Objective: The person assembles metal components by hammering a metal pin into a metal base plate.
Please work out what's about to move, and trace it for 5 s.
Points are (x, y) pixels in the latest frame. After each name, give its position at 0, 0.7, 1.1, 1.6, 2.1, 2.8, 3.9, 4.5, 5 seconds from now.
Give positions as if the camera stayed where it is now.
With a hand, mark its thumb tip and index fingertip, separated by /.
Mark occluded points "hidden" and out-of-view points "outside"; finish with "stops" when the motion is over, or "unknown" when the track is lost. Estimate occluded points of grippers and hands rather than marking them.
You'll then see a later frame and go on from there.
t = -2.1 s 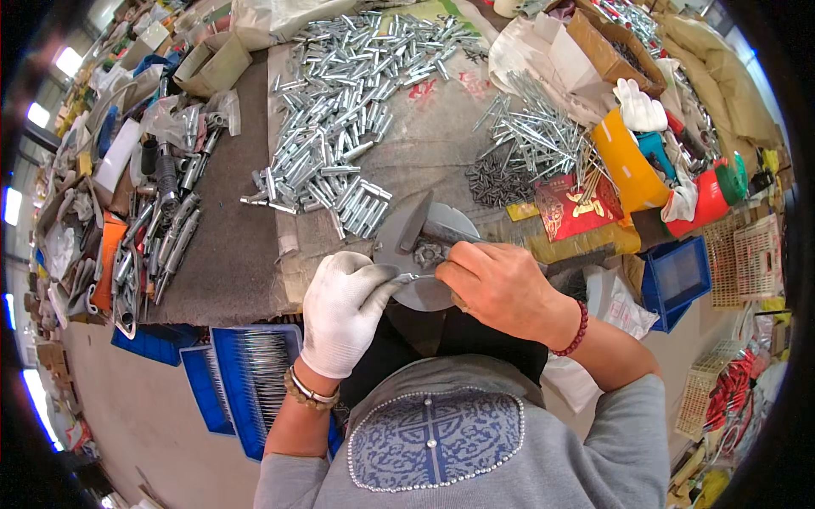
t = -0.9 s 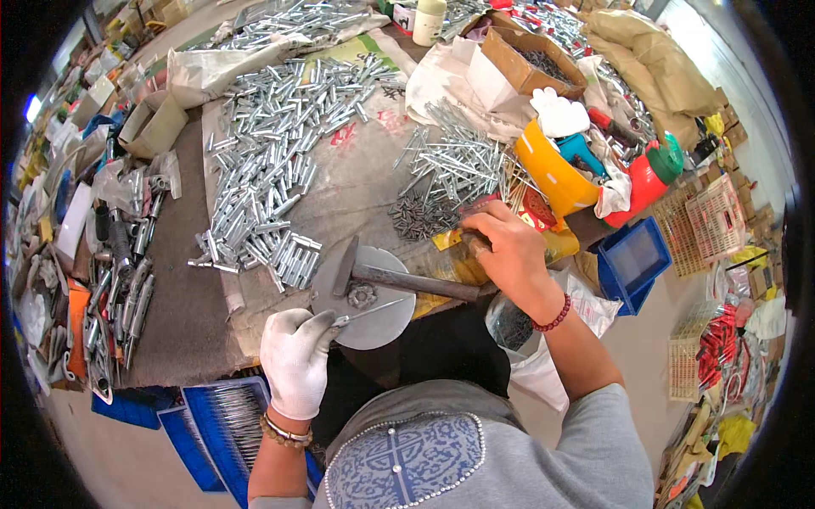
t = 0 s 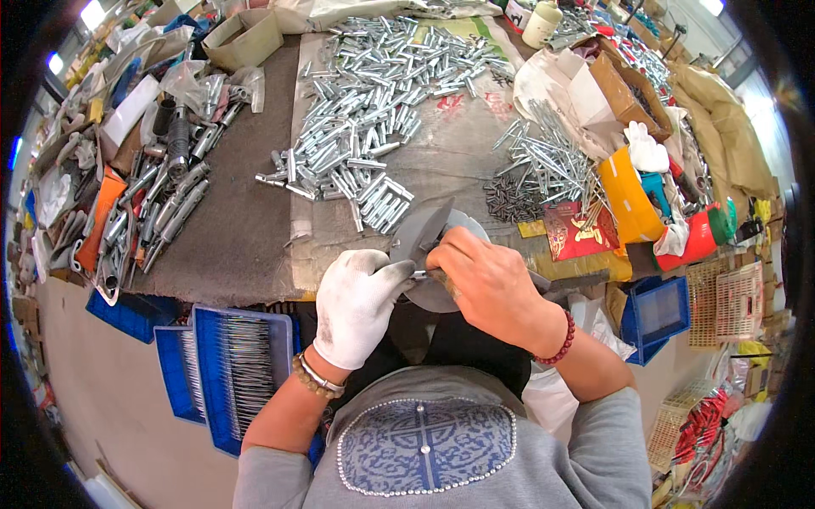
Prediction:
hammer with dark handle: (437, 229) (437, 229) (475, 238) (456, 259) (461, 240) stops
silver socket with thin rod: (420, 275) (421, 274) (428, 271) (420, 273) (424, 288) (422, 302) hidden hidden hidden
left hand: (404, 286)/(406, 267) (403, 284)/(405, 266) (404, 282)/(404, 266) (406, 285)/(407, 269) (405, 291)/(408, 271) (410, 314)/(390, 276) (232, 432)/(232, 432) (234, 436)/(236, 435) (168, 378)/(172, 382)
right hand: (456, 279)/(436, 264) (451, 283)/(437, 264) (500, 269)/(488, 230) (500, 291)/(471, 260) (470, 318)/(470, 300) (435, 358)/(435, 337) (459, 256)/(459, 229) (460, 258)/(447, 242) (452, 269)/(443, 250)

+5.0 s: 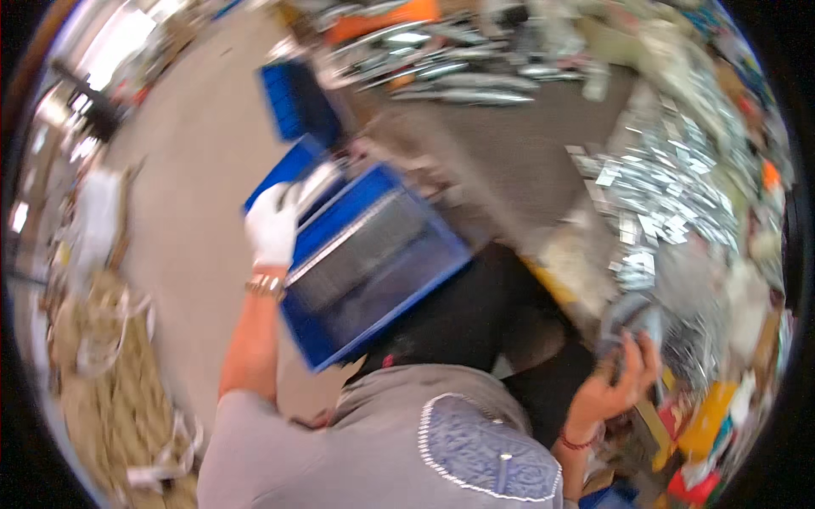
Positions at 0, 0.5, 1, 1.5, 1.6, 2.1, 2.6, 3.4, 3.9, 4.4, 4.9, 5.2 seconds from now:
silver cylindrical socket: hidden hidden (596, 214) (621, 335) (623, 336) (618, 341) (614, 342) stops
left hand: (299, 188)/(295, 192) (576, 205)/(580, 189) (567, 207)/(565, 194) (588, 320)/(595, 309) (592, 325)/(597, 315) (585, 331)/(591, 323) (581, 333)/(589, 323) stops
right hand: (615, 350)/(626, 333) (610, 386)/(625, 371) (625, 394)/(646, 381) (680, 376)/(682, 374) (680, 380)/(685, 375) (613, 384)/(627, 369) (611, 380)/(619, 372) (610, 371)/(617, 361) (658, 384)/(670, 371) (662, 384)/(670, 368) (659, 385)/(667, 377) (659, 379)/(667, 375)

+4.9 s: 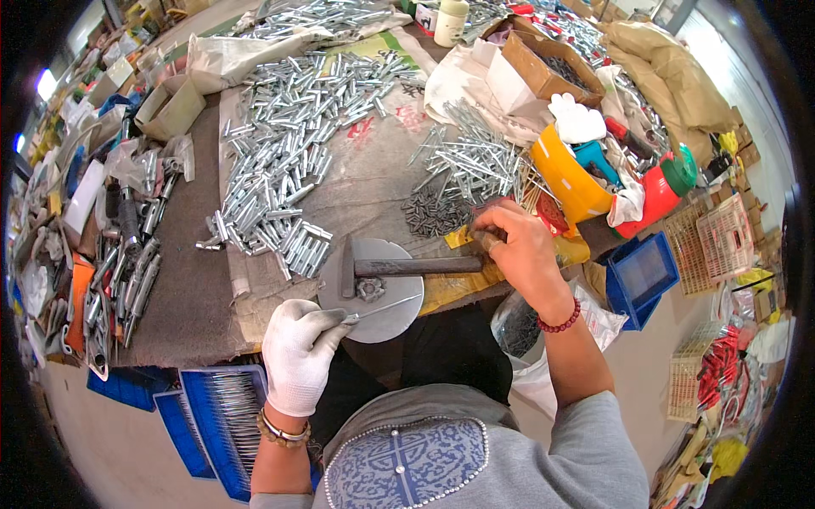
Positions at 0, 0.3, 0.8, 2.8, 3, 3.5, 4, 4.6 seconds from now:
hammer with dark handle: (397, 267) (397, 267) (397, 267) (396, 262) (399, 278) (383, 307) (391, 290) (380, 302)
right hand: (484, 237)/(479, 225) (476, 235)/(477, 224) (391, 312)/(377, 300) (438, 287)/(405, 256) (454, 309)/(409, 283) (447, 329)/(396, 312) (437, 318)/(395, 296) (447, 325)/(399, 307)

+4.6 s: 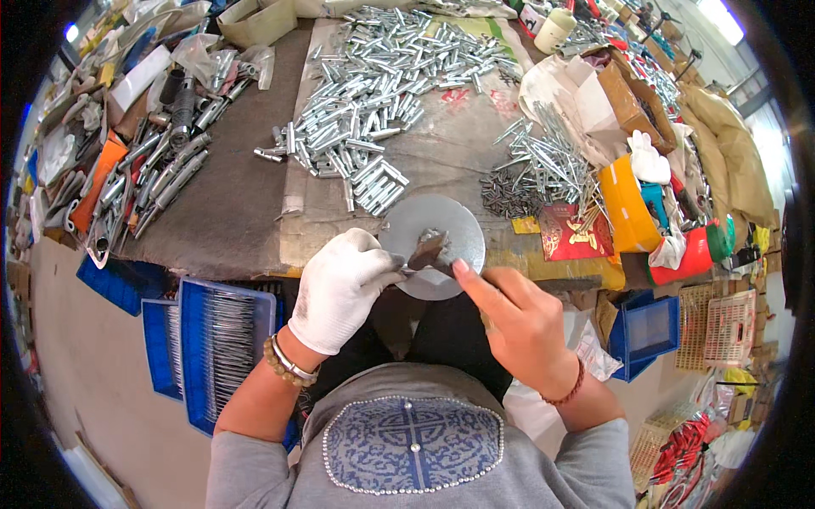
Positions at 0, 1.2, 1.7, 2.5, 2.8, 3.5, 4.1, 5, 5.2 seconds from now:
hammer with dark handle: (441, 261) (464, 225) (464, 225) (464, 225) (457, 220) (439, 267) (456, 234) stops
silver cylindrical socket: (404, 270) (400, 268) (398, 269) (400, 268) (399, 269) (401, 270) (407, 277) (383, 283) (381, 281)
thin silver rod: hidden (428, 267) (426, 269) (421, 271) (441, 267) (436, 282) (432, 295) (401, 327) (401, 325)
left hand: (394, 279)/(392, 268) (391, 278)/(389, 265) (388, 278)/(386, 266) (387, 278)/(391, 262) (387, 278)/(391, 262) (393, 278)/(393, 264) (396, 282)/(396, 264) (392, 306)/(369, 260) (387, 304)/(366, 257)
right hand: (496, 303)/(466, 268) (459, 279)/(450, 270) (455, 283)/(450, 270) (446, 274)/(439, 265) (484, 250)/(475, 223) (485, 303)/(456, 272) (457, 319)/(459, 302) (409, 356)/(404, 341) (419, 350)/(406, 329)

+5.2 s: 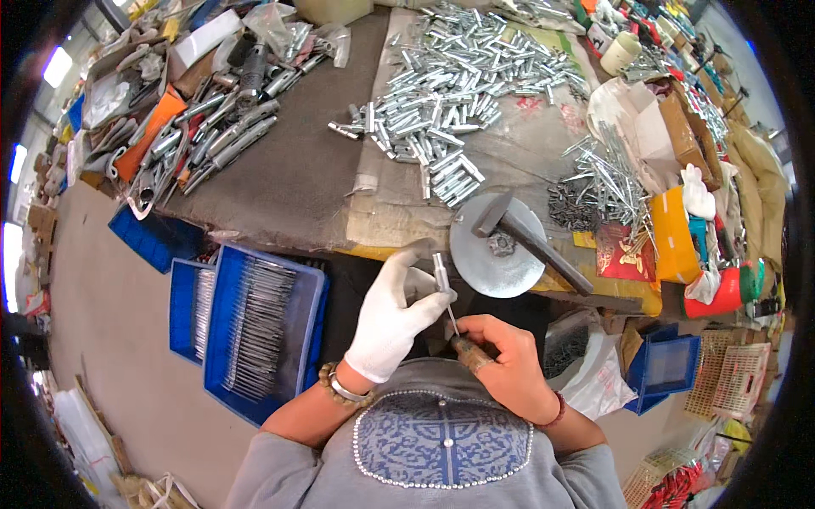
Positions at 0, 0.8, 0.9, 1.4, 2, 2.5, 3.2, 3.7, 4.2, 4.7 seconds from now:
hammer with dark handle: (522, 237) (511, 228) (511, 229) (507, 266) (516, 248) (526, 244) stops
silver cylindrical socket: (441, 272) (463, 262) (462, 261) (465, 257) (467, 262) (463, 266) (459, 269) (430, 268) (270, 329) hidden
thin silver rod: (453, 319) (503, 269) (503, 268) (502, 271) (502, 273) (502, 275) (465, 313) (440, 314) (298, 355) hidden
left hand: (445, 296)/(427, 247) (448, 271)/(452, 254) (445, 270)/(454, 252) (440, 266)/(457, 248) (444, 268)/(458, 250) (447, 271)/(454, 253) (440, 289)/(425, 244) (432, 295)/(414, 250) (280, 335)/(262, 324) (228, 380)/(223, 377)
right hand: (465, 347)/(457, 323) (540, 264)/(532, 234) (539, 266)/(532, 232) (542, 309)/(532, 273) (535, 292)/(528, 246) (515, 307)/(523, 291) (468, 343)/(458, 325) (450, 342)/(438, 321) (430, 323)/(418, 298) (430, 326)/(421, 310)

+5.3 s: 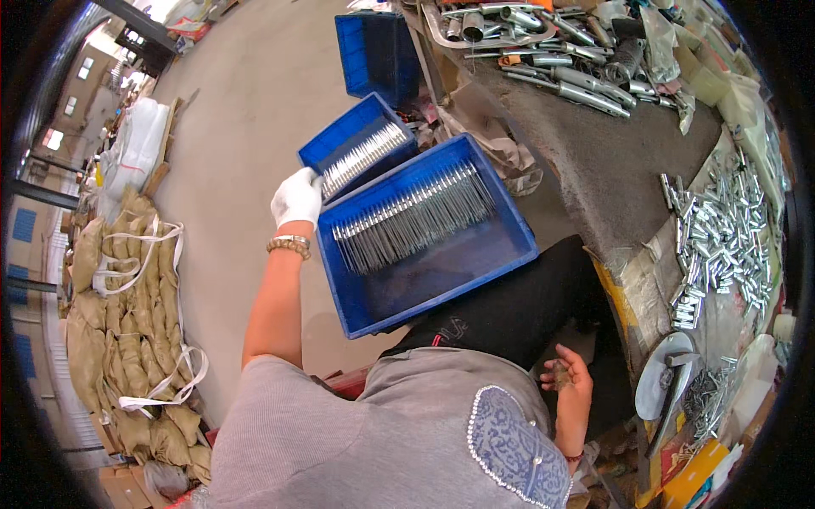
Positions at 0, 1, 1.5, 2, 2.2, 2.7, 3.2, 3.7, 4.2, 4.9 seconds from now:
silver cylindrical socket: hidden (637, 177) (642, 243) (639, 343) (641, 350) (641, 340) (639, 344) (637, 349) (640, 347) (636, 358)
left hand: (325, 181)/(317, 184) (630, 187)/(641, 155) (647, 252)/(652, 219) (636, 358)/(644, 344) (635, 355)/(643, 344) (633, 343)/(645, 335) (632, 351)/(640, 339) (635, 353)/(640, 344) (633, 350)/(643, 342) (628, 352)/(640, 348)
right hand: (556, 362)/(555, 346) (550, 383)/(561, 364) (682, 426)/(697, 417) (682, 423)/(694, 415) (683, 421)/(695, 409) (687, 421)/(693, 409) (678, 424)/(683, 414) (682, 422)/(698, 414) (639, 401)/(653, 392) (642, 395)/(644, 389)

